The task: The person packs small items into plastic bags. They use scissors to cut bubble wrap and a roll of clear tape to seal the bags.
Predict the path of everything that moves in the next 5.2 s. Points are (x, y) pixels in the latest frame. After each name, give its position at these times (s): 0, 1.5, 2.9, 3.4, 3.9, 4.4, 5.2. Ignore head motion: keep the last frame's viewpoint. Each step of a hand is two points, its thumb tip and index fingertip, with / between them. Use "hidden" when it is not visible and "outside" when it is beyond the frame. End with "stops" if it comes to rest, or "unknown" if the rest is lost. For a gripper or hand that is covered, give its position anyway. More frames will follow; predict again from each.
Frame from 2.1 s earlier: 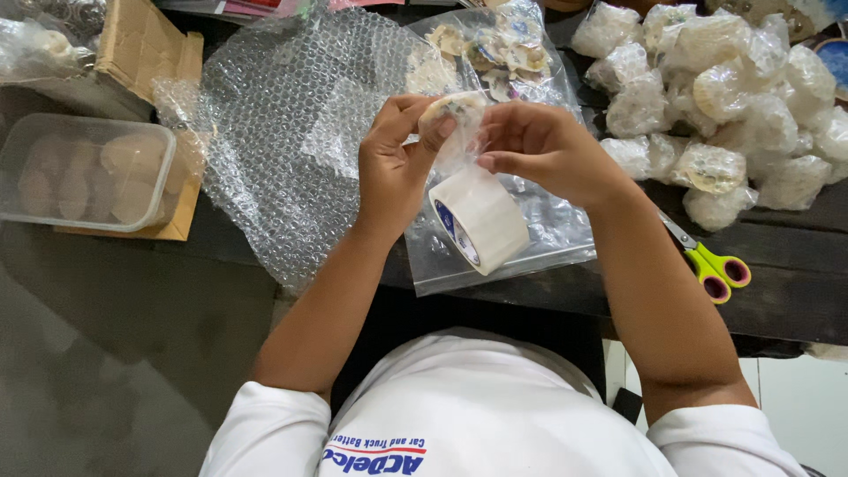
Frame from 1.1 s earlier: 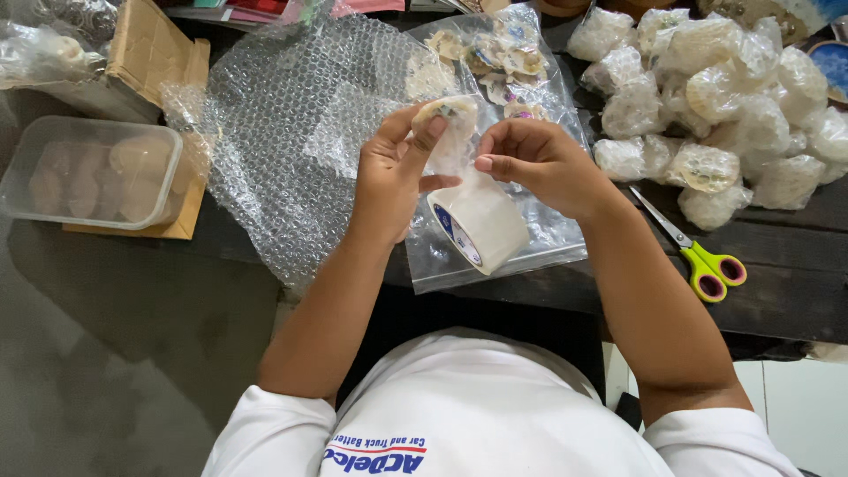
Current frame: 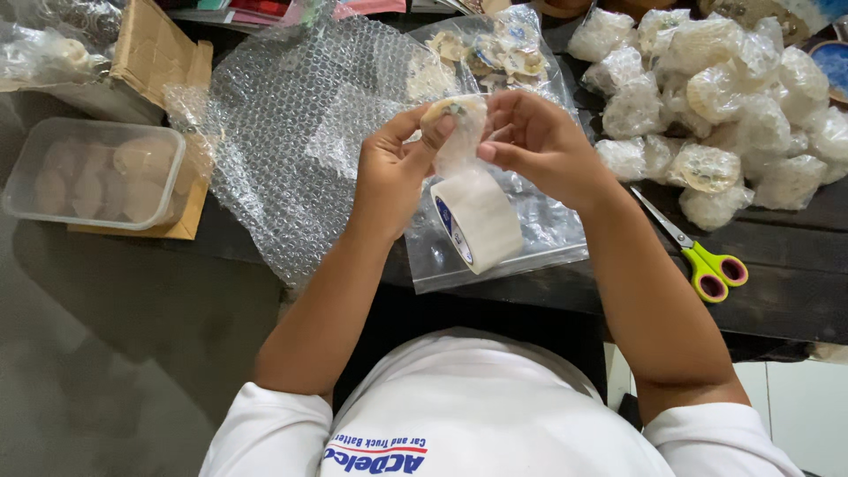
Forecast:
bubble-wrapped shell ornament: (454, 118) (463, 133) (445, 122) (478, 149) (522, 239) (502, 239) (495, 224)
roll of clear tape: (476, 220) (477, 221) (469, 212) (475, 218) (498, 182) (533, 145) (520, 139)
left hand: (449, 125)/(455, 107) (453, 157)/(448, 145) (456, 144)/(452, 136) (470, 167)/(478, 162) (498, 234)/(510, 209) (487, 238)/(498, 228) (482, 233)/(481, 216)
right hand: (481, 150)/(476, 117) (479, 135)/(475, 116) (483, 244)/(494, 205) (468, 267)/(463, 208) (508, 165)/(465, 163) (558, 121)/(514, 104) (533, 134)/(492, 104)

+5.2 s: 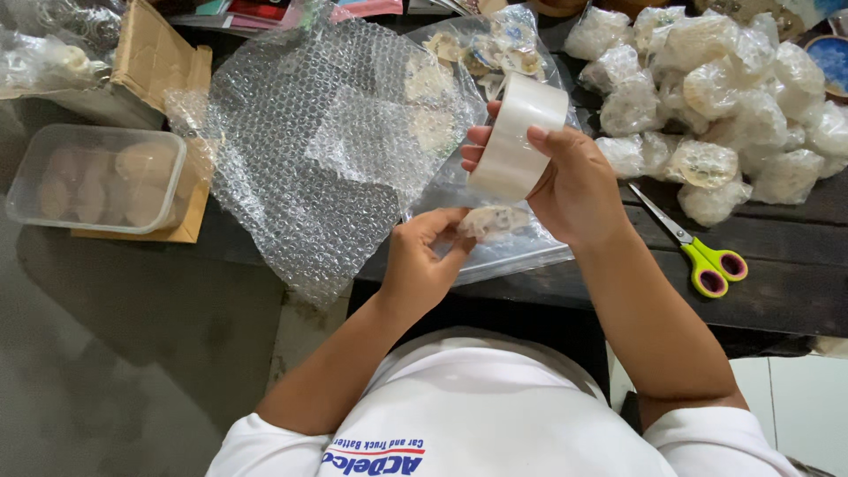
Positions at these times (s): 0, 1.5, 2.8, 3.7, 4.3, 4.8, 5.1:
bubble-wrapped shell ornament: (494, 223) (483, 213) (451, 134) (478, 133) (468, 137) (489, 135) (485, 125)
roll of clear tape: (518, 138) (514, 114) (482, 238) (489, 222) (487, 226) (485, 214) (475, 195)
yellow-green handled scissors: (696, 249) (696, 249) (696, 249) (696, 249) (721, 258) (738, 284) (707, 297)
left hand: (482, 233)/(480, 215) (479, 208)/(499, 207) (429, 127)/(456, 133) (493, 142)/(483, 151) (496, 158)/(480, 125) (503, 161)/(507, 133) (501, 150)/(502, 132)
right hand: (531, 133)/(490, 104) (537, 86)/(488, 76) (480, 280)/(467, 278) (491, 247)/(512, 201) (732, 275)/(751, 255) (754, 317)/(755, 293) (729, 332)/(724, 302)

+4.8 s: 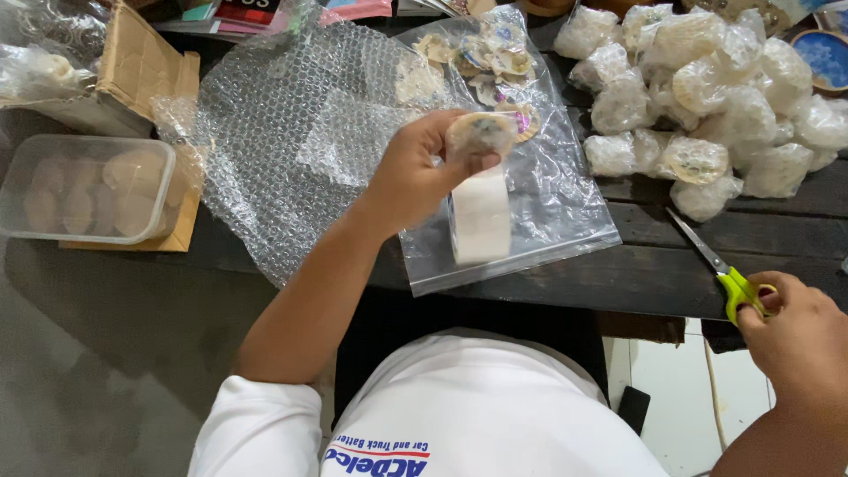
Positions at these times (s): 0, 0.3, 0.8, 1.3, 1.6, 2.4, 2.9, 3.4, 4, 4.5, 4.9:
bubble-wrapped shell ornament: (481, 136) (477, 126) (487, 122) (490, 119) (485, 118) (463, 193) (456, 192) (448, 198) (465, 192) (469, 197) (468, 208)
roll of clear tape: (480, 216) (465, 198) (461, 197) (459, 194) (455, 197) (481, 165) (478, 164) (471, 177) (481, 192) (487, 181) (487, 181)
yellow-green handled scissors: (731, 278) (702, 292) (623, 224) (548, 169) (533, 169) (547, 161) (550, 156) (538, 164) (550, 176) (521, 143) (521, 143)
left hand: (496, 162)/(499, 134) (494, 151)/(494, 133) (500, 149)/(504, 126) (503, 144)/(506, 113) (501, 144)/(503, 119) (475, 210)/(478, 185) (469, 203)/(469, 192) (460, 208)/(464, 191) (478, 199)/(480, 183) (479, 201)/(477, 187) (483, 204)/(481, 198)
right hand: (748, 311)/(749, 286) (724, 326)/(718, 297) (655, 271)/(630, 215) (592, 204)/(553, 157) (579, 188)/(541, 159) (579, 188)/(554, 155) (564, 188)/(550, 159) (551, 197)/(530, 168) (579, 200)/(563, 177) (615, 156)/(602, 136) (485, 255)/(525, 194)

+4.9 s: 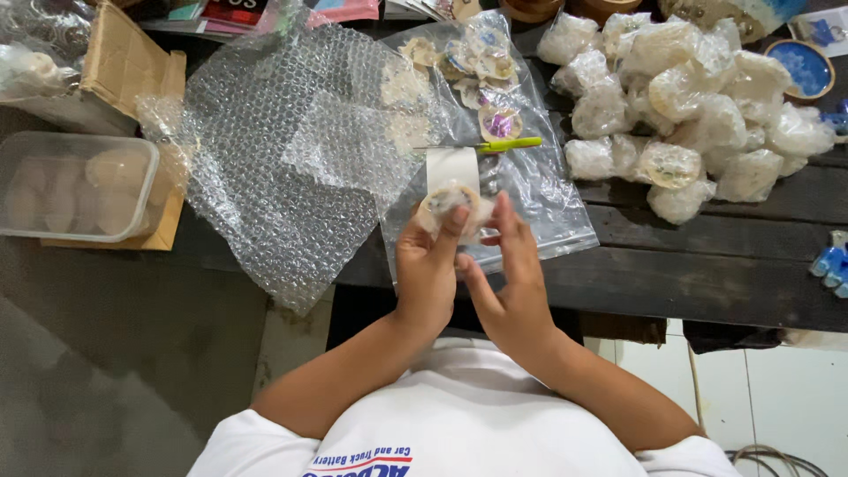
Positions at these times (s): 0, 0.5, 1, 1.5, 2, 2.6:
bubble-wrapped shell ornament: (450, 211) (448, 214) (450, 220) (463, 210) (666, 129) (695, 89)
left hand: (465, 206)/(464, 200) (458, 212)/(464, 209) (463, 223)/(461, 213) (484, 246)/(476, 221) (487, 247)/(475, 209) (470, 240)/(478, 217)
right hand: (467, 256)/(504, 197) (481, 231)/(489, 195) (471, 235)/(475, 209) (487, 222)/(482, 207) (681, 170)/(685, 156) (677, 80)/(678, 71)

